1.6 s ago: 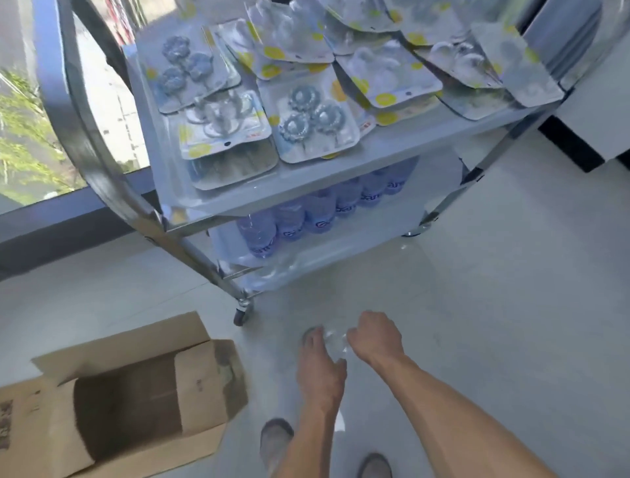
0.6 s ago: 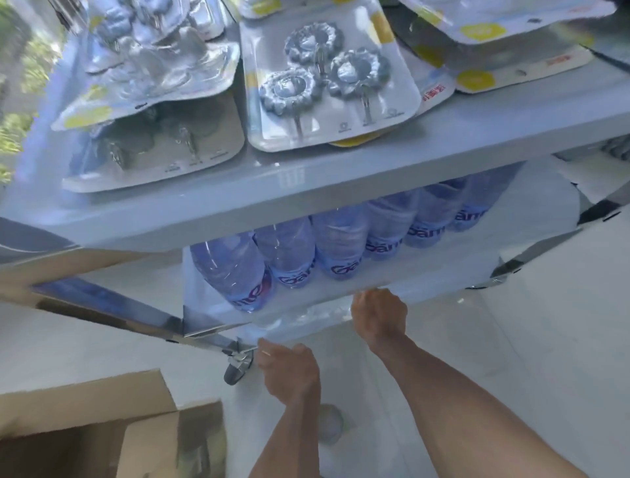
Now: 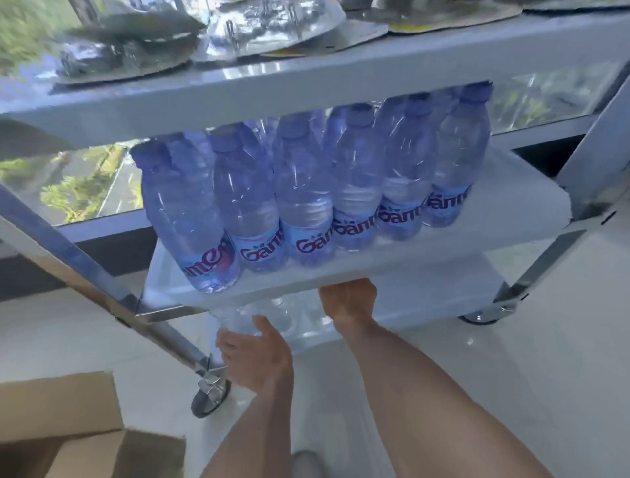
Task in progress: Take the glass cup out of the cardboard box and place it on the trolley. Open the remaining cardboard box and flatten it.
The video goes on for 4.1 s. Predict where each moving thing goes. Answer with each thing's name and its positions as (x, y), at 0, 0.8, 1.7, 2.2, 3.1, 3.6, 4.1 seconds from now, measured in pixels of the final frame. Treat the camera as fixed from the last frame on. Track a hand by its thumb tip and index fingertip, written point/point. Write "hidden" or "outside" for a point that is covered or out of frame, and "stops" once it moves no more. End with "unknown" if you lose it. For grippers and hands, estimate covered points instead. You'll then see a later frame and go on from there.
left hand: (253, 318)/(225, 333) (267, 333)/(208, 332) (273, 355)/(204, 340) (262, 370)/(213, 357) (75, 448)/(83, 456) outside outside
right hand: (331, 282)/(328, 274) (334, 278)/(337, 277) (334, 322)/(351, 305) (335, 340)/(351, 326) (224, 438)/(234, 422) outside outside

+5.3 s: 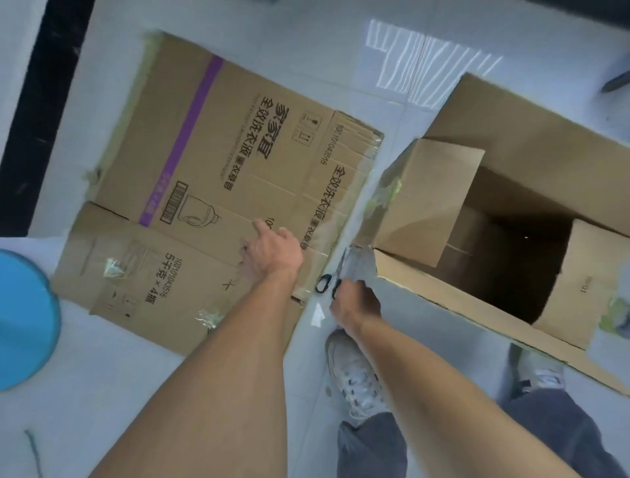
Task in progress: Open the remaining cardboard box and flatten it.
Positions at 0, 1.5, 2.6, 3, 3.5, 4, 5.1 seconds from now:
brown CLEAR cardboard box: (502, 241) (502, 241) (502, 241) (502, 241) (493, 225) (467, 237) (412, 157)
black-handled scissors: (333, 279) (483, 155) (564, 215) (552, 219) (465, 249) (476, 120) (470, 139)
left hand: (274, 229)/(256, 227) (494, 123)/(464, 153) (584, 181)/(570, 168) (522, 267)/(494, 300) (425, 271)/(431, 265) (336, 346)/(332, 348) (381, 242)/(356, 215)
right hand: (343, 296)/(341, 295) (535, 153)/(527, 155) outside/(624, 228) (613, 229)/(620, 243) (512, 274)/(505, 272) (523, 155)/(526, 143) (511, 144)/(501, 159)

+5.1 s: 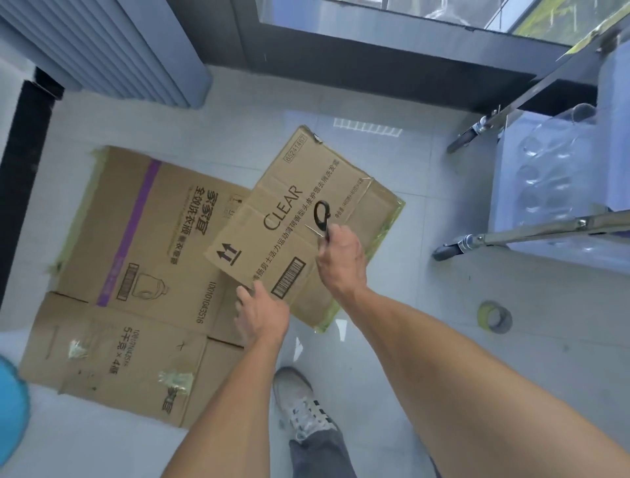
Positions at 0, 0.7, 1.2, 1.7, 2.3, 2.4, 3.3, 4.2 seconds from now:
brown CLEAR cardboard box: (305, 227) (303, 233) (329, 207) (345, 213) (355, 222) (355, 229) (367, 244) (374, 251)
black-handled scissors: (323, 223) (271, 133) (274, 147) (292, 190) (269, 227) (265, 242) (271, 276) (306, 273)
left hand: (270, 302)/(255, 284) (208, 229)/(216, 254) (256, 231)/(251, 249) (268, 265)/(261, 259) (277, 278)/(255, 273) (280, 292)/(258, 286) (294, 318)/(274, 307) (305, 323)/(281, 315)
right hand: (329, 234)/(328, 243) (277, 143)/(280, 148) (289, 156)/(288, 161) (315, 185)/(308, 190) (292, 211)/(290, 226) (285, 225)/(283, 238) (298, 267)/(292, 271) (325, 264)/(326, 269)

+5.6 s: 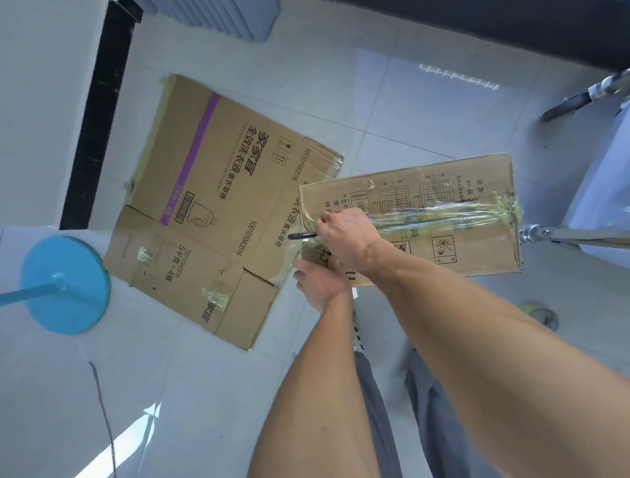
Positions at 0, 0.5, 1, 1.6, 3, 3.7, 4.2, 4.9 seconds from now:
brown CLEAR cardboard box: (411, 219) (406, 220) (409, 225) (411, 218) (413, 218) (410, 207) (407, 200) (392, 230)
black-handled scissors: (307, 236) (390, 222) (446, 192) (465, 233) (439, 233) (409, 208) (402, 203) (421, 235)
left hand: (330, 259)/(306, 264) (360, 251)/(341, 229) (379, 264)/(374, 234) (372, 250)/(370, 234) (400, 235)/(410, 244) (410, 269)/(384, 219) (371, 263)/(372, 211) (331, 263)/(363, 224)
right hand: (335, 229)/(328, 232) (403, 218)/(413, 229) (449, 193)/(447, 209) (451, 232)/(443, 231) (469, 241)/(475, 237) (429, 204)/(427, 207) (417, 206)/(428, 217) (442, 238)/(435, 246)

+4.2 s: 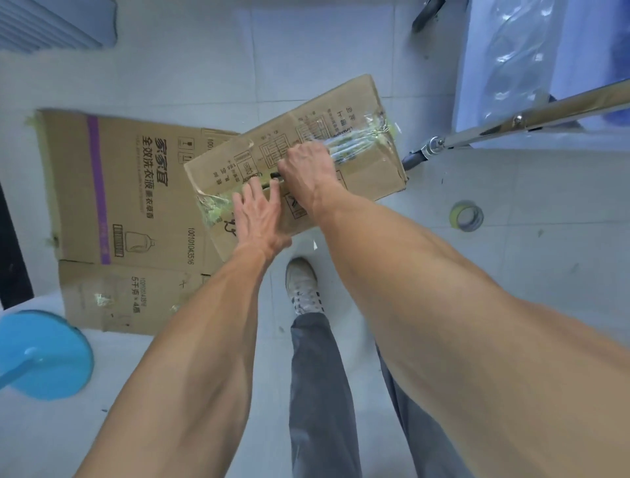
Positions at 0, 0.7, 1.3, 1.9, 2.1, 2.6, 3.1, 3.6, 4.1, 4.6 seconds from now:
brown CLEAR cardboard box: (295, 166) (294, 197) (297, 197) (301, 202) (299, 187) (299, 186) (299, 180) (305, 183) (305, 183) (311, 184)
black-handled scissors: (280, 174) (314, 194) (375, 175) (360, 188) (359, 186) (351, 183) (390, 155) (396, 154) (379, 155) (422, 202)
left hand: (288, 233)/(268, 187) (252, 247)/(267, 201) (307, 219)/(279, 216) (333, 206)/(329, 193) (344, 206)/(328, 188) (341, 218)/(322, 188) (336, 210)/(318, 181) (380, 162)/(391, 181) (375, 176)/(385, 188) (325, 185)/(325, 174)
right hand: (297, 171)/(304, 179) (332, 190)/(330, 199) (394, 183)/(388, 180) (382, 184)/(377, 187) (376, 184)/(373, 186) (369, 176)/(366, 182) (402, 169)/(396, 167) (413, 155)/(432, 150) (384, 177)/(382, 160) (439, 220)/(429, 210)

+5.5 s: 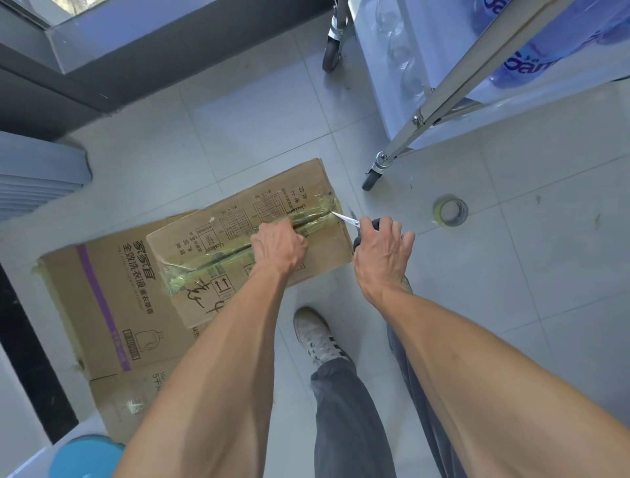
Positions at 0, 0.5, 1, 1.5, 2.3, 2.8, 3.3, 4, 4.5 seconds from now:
brown CLEAR cardboard box: (250, 242) (247, 238) (244, 234) (229, 253) (236, 243) (138, 172) (142, 169) (206, 203) (217, 195)
black-handled scissors: (356, 225) (348, 209) (344, 205) (370, 197) (312, 246) (191, 221) (244, 238) (308, 258) (308, 257)
left hand: (284, 238)/(291, 239) (291, 257)/(280, 226) (285, 250)/(275, 217) (261, 248)/(258, 242) (203, 247)/(170, 235) (156, 216)/(140, 226) (132, 209)/(139, 221) (262, 245)/(262, 231) (263, 257)/(261, 224)
right hand: (378, 236)/(367, 230) (363, 219)/(354, 213) (362, 220)/(352, 211) (366, 208)/(383, 195) (299, 252)/(317, 246) (190, 228)/(192, 211) (241, 243)/(248, 221) (310, 273)/(315, 267) (314, 270)/(315, 266)

